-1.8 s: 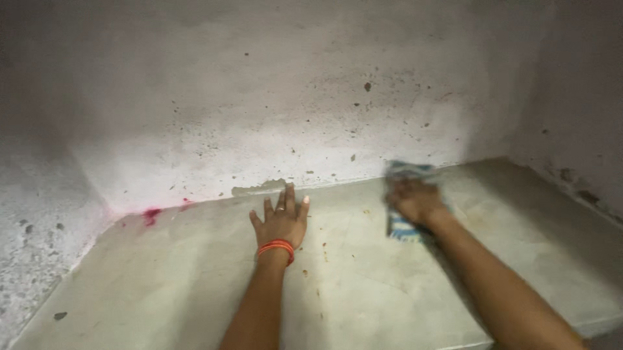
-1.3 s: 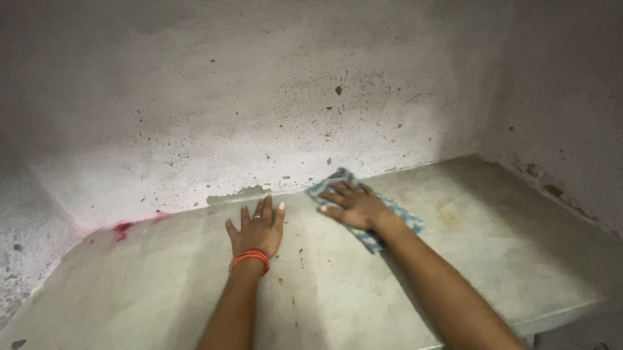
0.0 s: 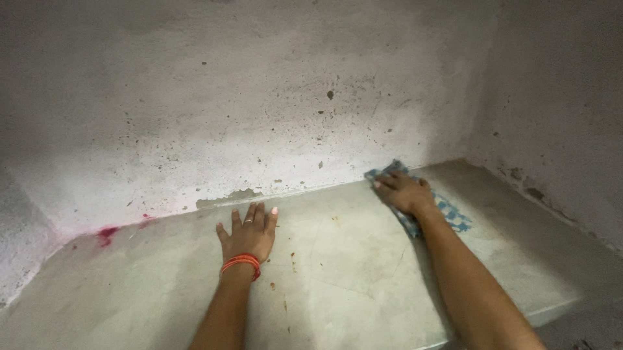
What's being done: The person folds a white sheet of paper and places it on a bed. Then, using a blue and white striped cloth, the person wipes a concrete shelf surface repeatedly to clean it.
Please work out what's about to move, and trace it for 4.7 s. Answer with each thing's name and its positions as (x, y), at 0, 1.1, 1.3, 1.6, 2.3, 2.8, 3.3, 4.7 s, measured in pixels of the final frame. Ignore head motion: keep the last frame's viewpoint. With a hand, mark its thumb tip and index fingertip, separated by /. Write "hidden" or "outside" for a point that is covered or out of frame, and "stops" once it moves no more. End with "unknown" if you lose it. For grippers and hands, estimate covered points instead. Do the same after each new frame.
blue and white striped cloth: (417, 200) (502, 207) (526, 223) (577, 259) (413, 296) (427, 261) (482, 238) (460, 223)
left hand: (275, 213)/(260, 204) (275, 216)/(261, 208) (277, 221)/(261, 210) (281, 234)/(264, 222) (283, 250)/(262, 236) (267, 256)/(263, 254) (256, 248)/(246, 252) (229, 235)/(223, 235)
right hand: (374, 187)/(377, 178) (463, 188)/(477, 175) (485, 200)/(499, 185) (525, 231)/(546, 212) (358, 280)/(362, 248) (375, 245)/(379, 231) (430, 209)/(443, 192) (414, 197)/(432, 185)

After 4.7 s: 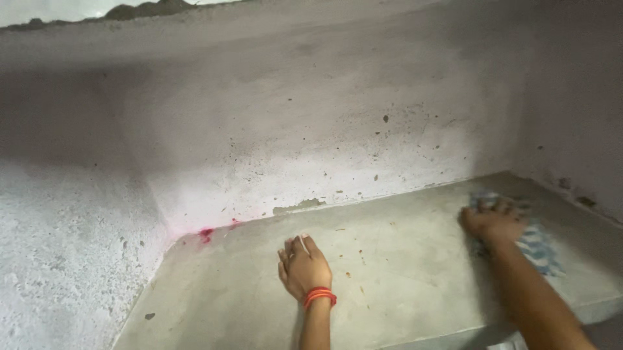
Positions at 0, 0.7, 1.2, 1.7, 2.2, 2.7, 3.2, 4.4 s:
blue and white striped cloth: (513, 235) (345, 259) (391, 321) (415, 283) (445, 277) (535, 269) (359, 325) (514, 271)
left hand: (305, 237)/(296, 237) (297, 238)/(287, 234) (262, 241)/(279, 230) (305, 246)/(297, 238) (334, 263)/(313, 249) (336, 274)/(313, 257) (328, 273)/(311, 258) (339, 277)/(310, 257)
right hand: (465, 210)/(483, 199) (305, 279)/(297, 261) (361, 331)/(343, 327) (391, 226)/(378, 230) (411, 275)/(405, 247) (496, 248)/(518, 239) (328, 305)/(332, 272) (478, 248)/(496, 236)

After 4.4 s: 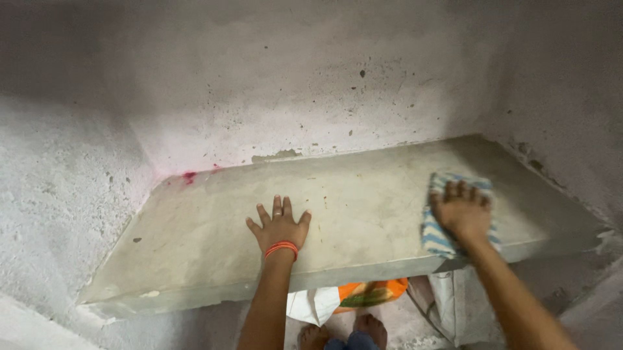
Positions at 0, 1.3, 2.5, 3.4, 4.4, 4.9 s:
blue and white striped cloth: (459, 216) (426, 206) (454, 194) (478, 192) (329, 188) (400, 175)
left hand: (307, 214)/(284, 198) (308, 203)/(290, 189) (305, 195)/(289, 183) (298, 190)/(286, 181) (294, 186)/(279, 176) (296, 189)/(279, 179)
right hand: (432, 196)/(451, 187) (405, 189)/(423, 185) (430, 175)/(447, 163) (459, 170)/(468, 165) (299, 179)/(299, 165) (375, 165)/(376, 153)

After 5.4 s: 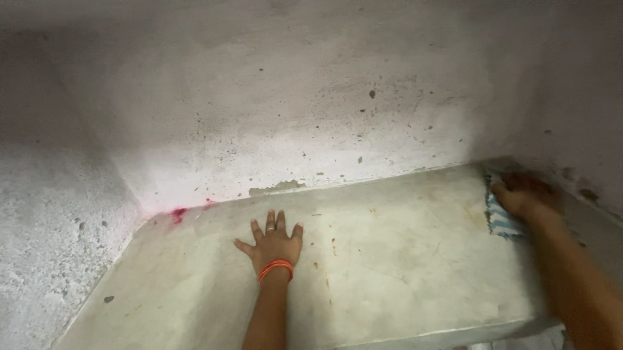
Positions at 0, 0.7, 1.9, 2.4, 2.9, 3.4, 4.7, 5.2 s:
blue and white striped cloth: (514, 202) (526, 231) (393, 240) (394, 241) (393, 241) (500, 226) (569, 264) (562, 271)
left hand: (296, 226)/(278, 213) (297, 228)/(277, 215) (295, 229)/(276, 215) (294, 228)/(276, 215) (294, 228)/(276, 215) (293, 230)/(276, 216) (296, 240)/(283, 224) (296, 241)/(283, 226)
right hand: (492, 187)/(505, 172) (493, 209)/(508, 193) (357, 229)/(360, 206) (357, 230)/(360, 206) (356, 231)/(356, 209) (461, 204)/(472, 186) (531, 222)/(547, 207) (536, 238)/(559, 222)

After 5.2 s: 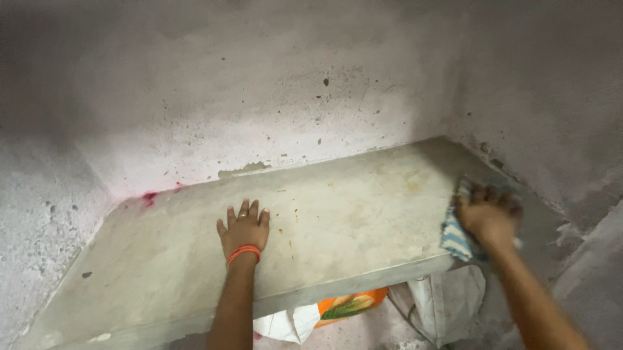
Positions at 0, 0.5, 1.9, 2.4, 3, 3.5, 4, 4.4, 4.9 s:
blue and white striped cloth: (473, 222) (302, 269) (306, 266) (466, 219) (394, 238) (490, 216) (380, 239) (331, 264) (480, 224)
left hand: (265, 212)/(253, 201) (263, 210)/(253, 201) (262, 210)/(253, 202) (262, 211)/(251, 202) (263, 213)/(252, 203) (265, 213)/(253, 202) (264, 212)/(253, 202) (268, 217)/(255, 206) (276, 256)/(263, 234)
right hand: (455, 197)/(473, 185) (272, 250)/(285, 222) (273, 256)/(280, 228) (438, 197)/(448, 188) (365, 219)/(369, 199) (464, 196)/(475, 182) (351, 219)/(361, 200) (303, 253)/(306, 226) (467, 202)/(479, 194)

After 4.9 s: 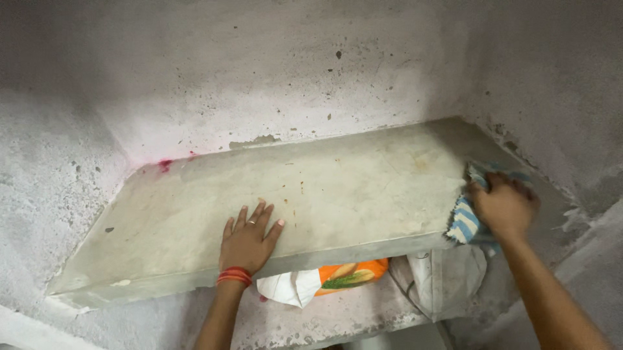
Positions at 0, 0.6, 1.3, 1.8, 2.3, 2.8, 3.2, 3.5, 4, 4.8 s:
blue and white striped cloth: (484, 206) (485, 207) (468, 209) (413, 214) (474, 209) (465, 209) (413, 213) (438, 204) (445, 207) (473, 209)
left hand: (280, 225)/(269, 205) (282, 224)/(268, 205) (280, 225)/(267, 206) (251, 206)/(243, 212) (253, 209)/(241, 215) (245, 209)/(227, 211) (249, 214)/(224, 206) stops
right hand: (472, 183)/(486, 176) (474, 187)/(488, 176) (447, 186)/(468, 172) (392, 203)/(394, 183) (457, 191)/(477, 179) (451, 187)/(469, 175) (387, 198)/(392, 176) (412, 185)/(422, 171) (423, 191)/(444, 180) (459, 187)/(472, 190)

